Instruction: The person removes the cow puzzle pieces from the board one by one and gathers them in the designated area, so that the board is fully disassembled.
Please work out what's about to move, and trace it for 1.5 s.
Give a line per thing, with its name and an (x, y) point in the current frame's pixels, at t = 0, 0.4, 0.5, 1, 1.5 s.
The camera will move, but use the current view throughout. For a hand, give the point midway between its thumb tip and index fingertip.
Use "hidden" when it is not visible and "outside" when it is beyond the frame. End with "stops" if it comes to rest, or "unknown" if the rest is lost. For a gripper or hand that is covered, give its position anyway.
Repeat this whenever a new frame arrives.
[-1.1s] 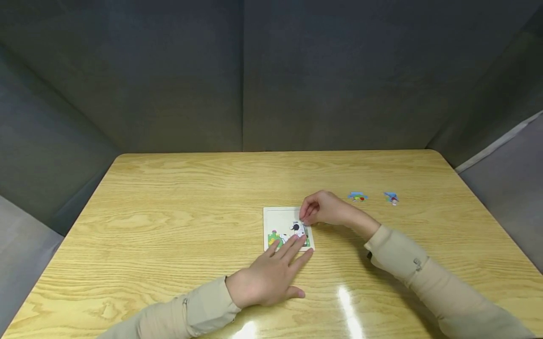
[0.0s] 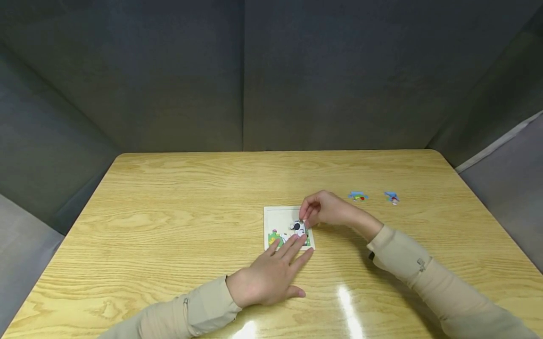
black-spotted cow rump puzzle piece: (299, 226) (299, 225) (300, 224) (311, 221) hidden
right hand: (311, 220) (312, 221) (313, 220) (321, 215) unknown

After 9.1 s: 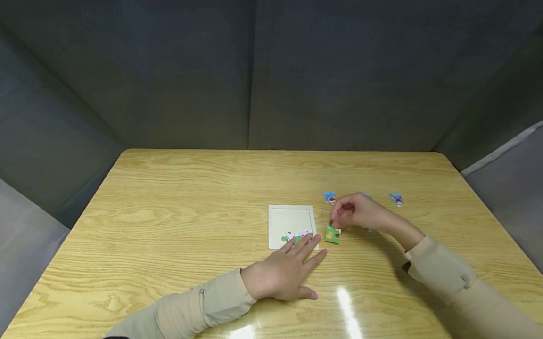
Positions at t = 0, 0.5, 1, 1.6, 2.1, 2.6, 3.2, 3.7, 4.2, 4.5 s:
green and yellow corner puzzle piece: (333, 234) (339, 243) stops
cow front legs and grass puzzle piece: (292, 237) (292, 237) (292, 237) (292, 237) (292, 237) (292, 240) (292, 240) (295, 236) (307, 235) hidden
right hand: (339, 223) (345, 230) (343, 229) (318, 224) (297, 227) (293, 229) (295, 230) (298, 226) (310, 225) unknown

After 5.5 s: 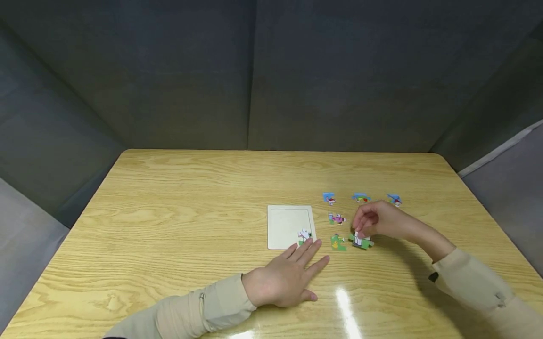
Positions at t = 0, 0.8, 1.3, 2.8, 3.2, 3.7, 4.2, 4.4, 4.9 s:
cow front legs and grass puzzle piece: (361, 241) (373, 248) stops
right hand: (362, 230) (373, 240) (370, 239) (314, 226) (310, 227) (310, 227) (310, 226) (311, 226) (317, 224)

